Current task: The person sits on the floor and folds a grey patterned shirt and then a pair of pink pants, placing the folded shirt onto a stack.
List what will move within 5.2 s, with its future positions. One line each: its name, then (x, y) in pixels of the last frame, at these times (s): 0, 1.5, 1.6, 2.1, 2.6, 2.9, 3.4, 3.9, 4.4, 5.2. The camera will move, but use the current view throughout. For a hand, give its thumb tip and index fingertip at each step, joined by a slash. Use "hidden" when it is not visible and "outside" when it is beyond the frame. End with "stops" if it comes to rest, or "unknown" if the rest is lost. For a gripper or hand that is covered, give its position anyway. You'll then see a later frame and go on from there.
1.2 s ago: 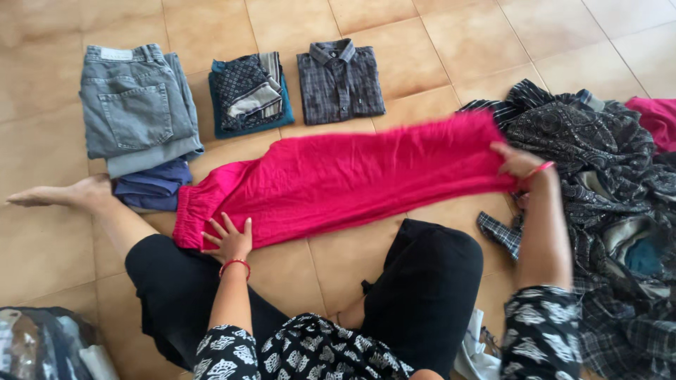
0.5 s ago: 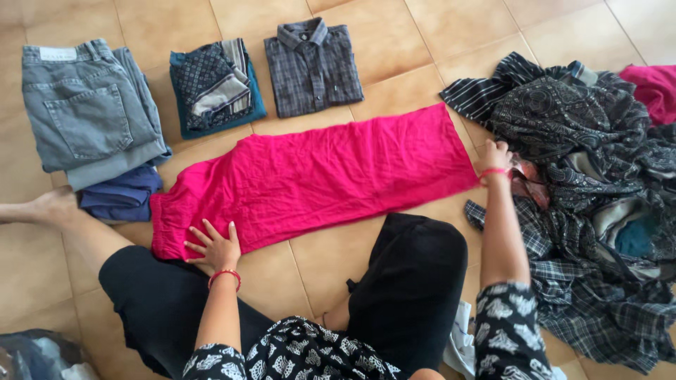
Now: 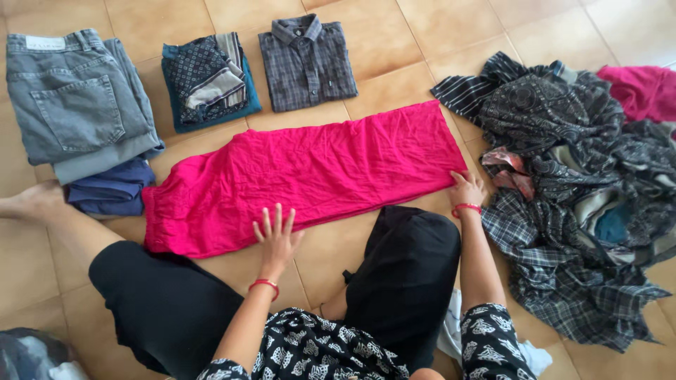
pink pants: (312, 174) (306, 191) (305, 194) (311, 203) (317, 196) (317, 196) (317, 196) (317, 196) (326, 186) (336, 159)
left hand: (302, 234)/(290, 210) (159, 245)/(170, 235) (144, 249)/(153, 238) (291, 204)/(279, 200) (28, 195)/outside outside outside outside (330, 326)/(322, 328) (346, 218)/(332, 201)
right hand: (451, 185)/(449, 171) (393, 197)/(397, 184) (392, 195)/(397, 183) (395, 189)/(397, 180) (394, 187)/(398, 179) (392, 189)/(396, 181) (394, 189)/(398, 181) (392, 189)/(395, 181) (354, 178)/(362, 171) (357, 156)/(360, 158)

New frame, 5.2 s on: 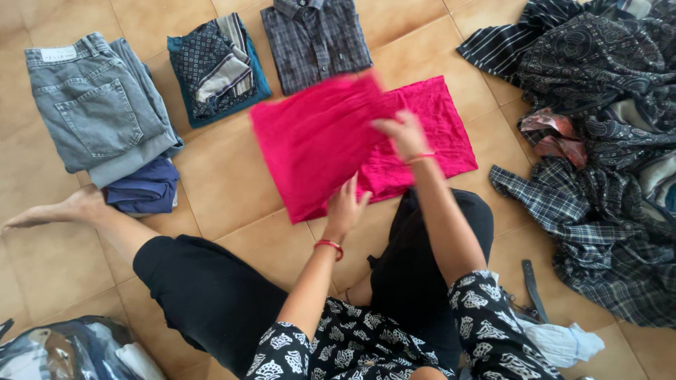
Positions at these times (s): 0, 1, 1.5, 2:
pink pants: (343, 146) (368, 157) (364, 168) (358, 177)
left hand: (369, 193)/(354, 175) (336, 197)/(329, 187) (335, 205)/(332, 197) (379, 222)/(376, 212)
right hand: (376, 125)/(380, 126) (446, 143)/(450, 132) (437, 152)/(444, 140) (432, 152)/(452, 145)

